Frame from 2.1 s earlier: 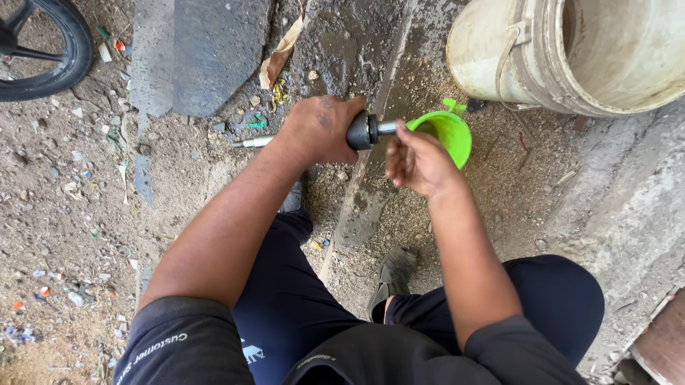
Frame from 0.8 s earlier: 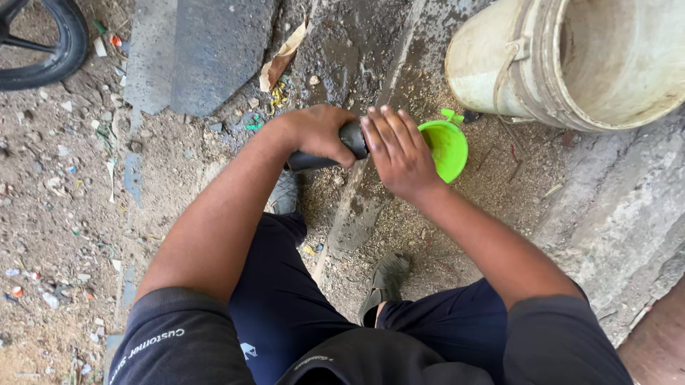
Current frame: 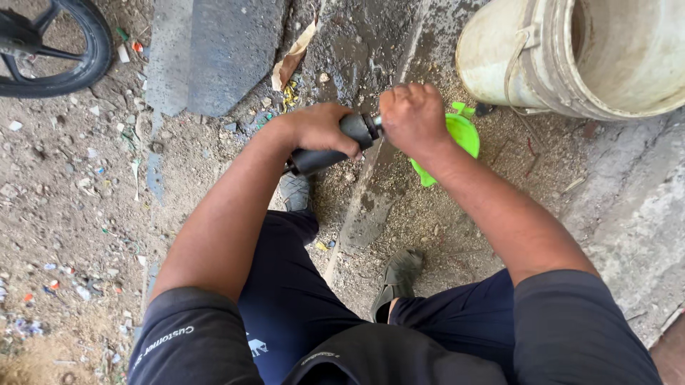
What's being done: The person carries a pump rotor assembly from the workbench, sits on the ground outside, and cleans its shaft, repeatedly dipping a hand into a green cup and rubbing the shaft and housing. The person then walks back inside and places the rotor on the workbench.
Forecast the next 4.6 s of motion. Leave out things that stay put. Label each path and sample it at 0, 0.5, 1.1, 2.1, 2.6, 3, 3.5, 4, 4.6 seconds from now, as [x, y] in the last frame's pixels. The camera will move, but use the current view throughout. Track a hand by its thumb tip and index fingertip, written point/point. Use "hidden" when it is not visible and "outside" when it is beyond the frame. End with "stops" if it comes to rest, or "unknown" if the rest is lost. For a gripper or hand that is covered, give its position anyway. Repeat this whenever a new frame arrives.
dark pump rotor with steel shaft: [326, 147] [324, 149] [328, 144] [332, 149] [336, 149] [339, 145] [341, 146] [342, 154] [336, 149]
left hand: [354, 159]/[355, 135] [347, 164]/[349, 139] [351, 159]/[356, 134] [357, 162]/[356, 136] [355, 169]/[359, 145] [359, 165]/[361, 143] [365, 160]/[371, 142] [362, 176]/[363, 152] [357, 167]/[362, 144]
right hand: [394, 99]/[394, 104] [406, 131]/[412, 127] [402, 156]/[390, 122] [391, 128]/[389, 124] [405, 134]/[409, 131] [420, 146]/[405, 124] [409, 139]/[396, 117] [383, 173]/[393, 169] [407, 135]/[416, 123]

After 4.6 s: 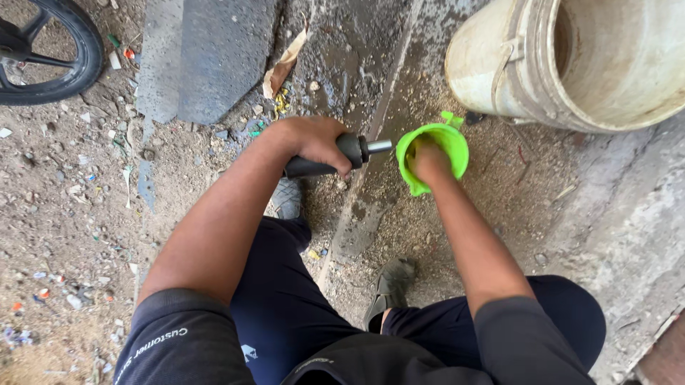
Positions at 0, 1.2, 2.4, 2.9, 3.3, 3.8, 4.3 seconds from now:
dark pump rotor with steel shaft: [322, 158] [332, 156] [325, 159] [335, 153] [337, 165] [329, 160] [336, 153]
left hand: [343, 176]/[349, 153] [356, 173]/[360, 149] [350, 169]/[352, 152] [360, 168]/[364, 151] [360, 181]/[359, 159] [352, 178]/[355, 156] [359, 168]/[359, 150]
right hand: [394, 143]/[403, 132] [383, 160]/[385, 150] [405, 137]/[398, 142] [410, 154]/[391, 128] [386, 174]/[386, 164] [405, 157]/[409, 150] [416, 160]/[400, 138]

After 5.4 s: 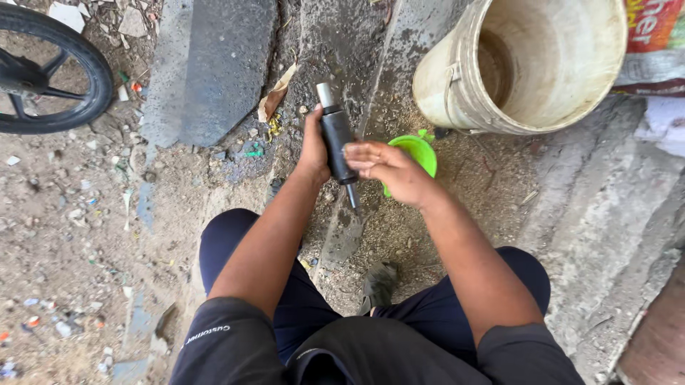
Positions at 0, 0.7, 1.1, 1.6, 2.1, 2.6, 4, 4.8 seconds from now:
dark pump rotor with steel shaft: [338, 145] [340, 133] [356, 133] [352, 133] [339, 129] [340, 133] [299, 106] hidden
left hand: [318, 95]/[348, 115] [349, 101]/[341, 106] [360, 100]/[360, 110] [346, 92]/[361, 109] [341, 96]/[341, 108] [311, 75]/[349, 100] [194, 19]/[320, 37] outside
right hand: [366, 167]/[349, 146] [367, 157]/[371, 145] [361, 146]/[365, 154] [371, 157]/[353, 134] [378, 149]/[379, 142] [369, 136]/[361, 141] [229, 126]/[323, 92] unknown

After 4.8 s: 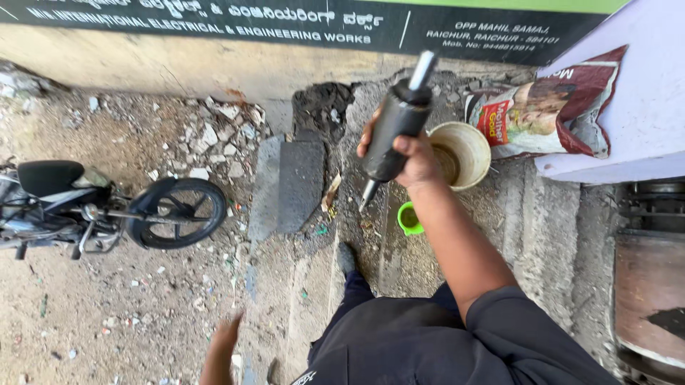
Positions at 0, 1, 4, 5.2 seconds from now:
dark pump rotor with steel shaft: [395, 132] [397, 133] outside outside
left hand: [250, 298]/[232, 310] [239, 330]/[238, 339] outside outside
right hand: [395, 142]/[380, 111] [423, 116]/[382, 114] outside outside

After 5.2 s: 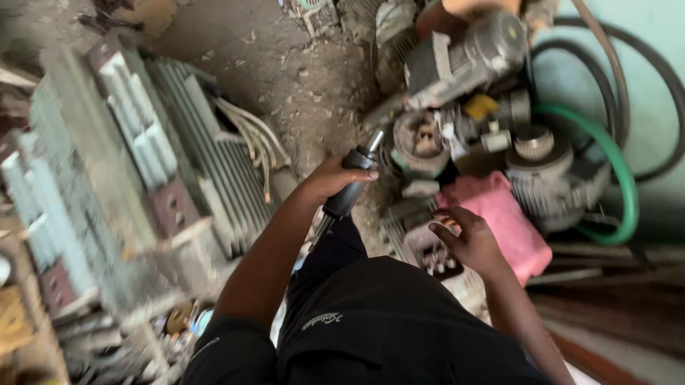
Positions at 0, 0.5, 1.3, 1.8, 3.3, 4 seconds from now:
dark pump rotor with steel shaft: [348, 184] [281, 78] outside outside outside outside
left hand: [374, 175]/[371, 168] [297, 58]/[294, 75] outside outside outside outside
right hand: [437, 230]/[437, 215] [413, 119]/[423, 116] outside outside outside outside

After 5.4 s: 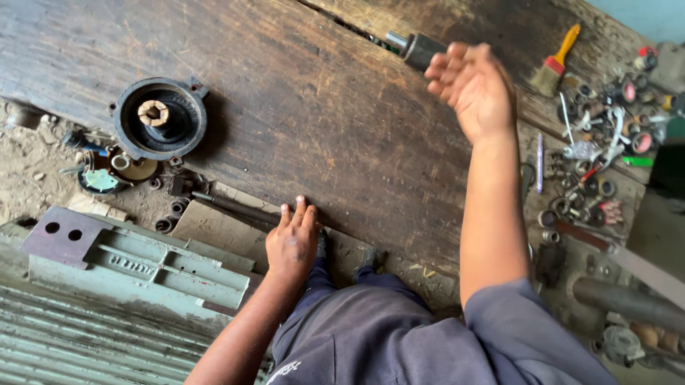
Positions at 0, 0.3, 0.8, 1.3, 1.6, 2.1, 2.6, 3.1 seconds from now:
dark cloth rag: hidden hidden hidden hidden hidden hidden [456, 346] outside
left hand: [317, 225]/[310, 206] [317, 226]/[308, 205] [406, 330]/[415, 326] [458, 349]/[450, 338] [413, 343]/[402, 314] [383, 337]/[370, 319] [440, 323]/[446, 331] outside
right hand: [476, 56]/[454, 52] [455, 149]/[443, 148] outside [475, 354]/[457, 346] [444, 331]/[454, 306] [472, 249]/[483, 239] outside outside

